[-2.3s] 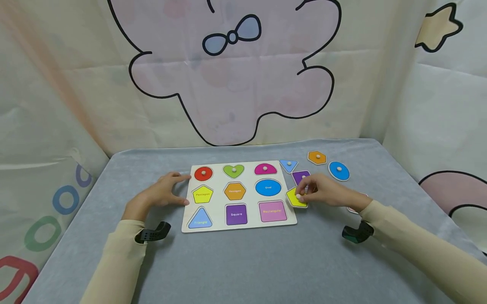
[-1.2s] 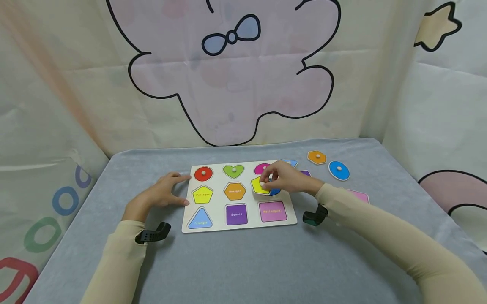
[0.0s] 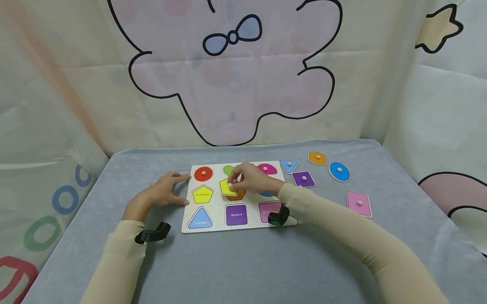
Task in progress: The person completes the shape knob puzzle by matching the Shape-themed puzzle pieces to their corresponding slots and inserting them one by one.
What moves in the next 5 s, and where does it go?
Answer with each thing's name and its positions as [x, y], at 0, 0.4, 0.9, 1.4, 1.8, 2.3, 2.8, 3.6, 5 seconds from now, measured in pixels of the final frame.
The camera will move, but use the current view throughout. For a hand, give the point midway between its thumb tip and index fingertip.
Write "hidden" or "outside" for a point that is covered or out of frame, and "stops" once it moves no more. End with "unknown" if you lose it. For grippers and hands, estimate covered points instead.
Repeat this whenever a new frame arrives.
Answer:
yellow pentagon puzzle piece: [229, 187] [224, 188] [213, 190] [206, 190] [203, 194] stops
right hand: [232, 188] [226, 189] [216, 191] [208, 191] [205, 194] [203, 196] [203, 198] [212, 194] [280, 147]

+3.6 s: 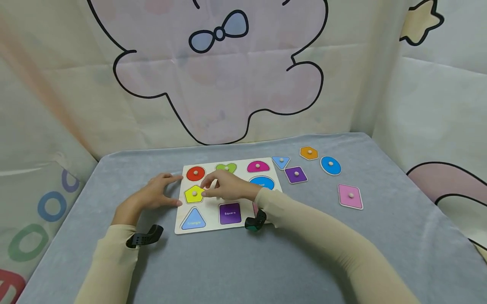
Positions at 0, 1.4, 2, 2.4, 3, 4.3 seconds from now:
orange hexagon puzzle piece: [309, 153] [309, 153] [309, 153] [309, 153] [308, 153] [273, 152]
right hand: [204, 193] [271, 143] [306, 131] [312, 148] [314, 152] [277, 151]

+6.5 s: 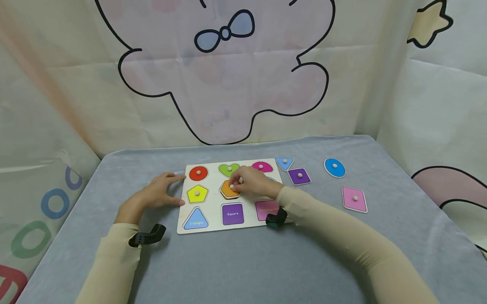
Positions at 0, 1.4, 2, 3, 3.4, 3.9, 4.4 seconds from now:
right hand: [234, 189] [238, 182] [266, 170] [308, 150] [327, 143] [334, 156] [339, 165]

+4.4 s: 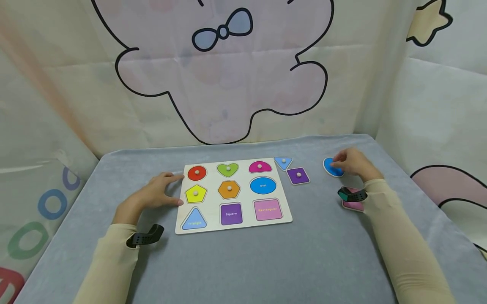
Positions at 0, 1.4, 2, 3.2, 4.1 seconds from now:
blue oval puzzle piece: [333, 167] [320, 154] [304, 155] [276, 174] [266, 185]
right hand: [338, 165] [325, 154] [310, 155] [280, 175] [270, 187]

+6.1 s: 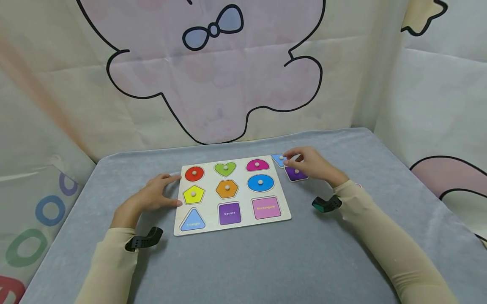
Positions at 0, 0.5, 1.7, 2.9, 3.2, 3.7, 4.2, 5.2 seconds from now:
light blue triangle puzzle piece: [281, 160] [281, 160] [281, 156] [253, 166] [250, 169] [241, 173] [232, 183] [198, 199]
right hand: [288, 160] [287, 156] [286, 155] [258, 167] [255, 170] [246, 175] [237, 185] [203, 200]

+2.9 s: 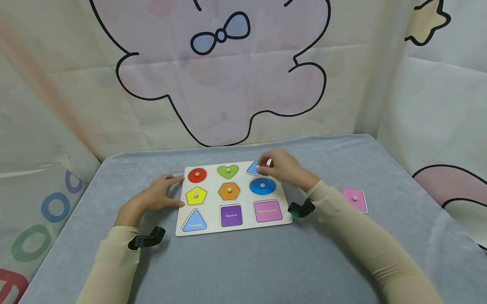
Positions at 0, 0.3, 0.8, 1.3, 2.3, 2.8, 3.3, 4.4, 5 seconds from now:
light blue triangle puzzle piece: [256, 169] [254, 171] [245, 176] [235, 185] [202, 199] [197, 215] [194, 221] stops
right hand: [261, 170] [258, 173] [249, 178] [240, 187] [206, 201] [199, 215] [197, 221] stops

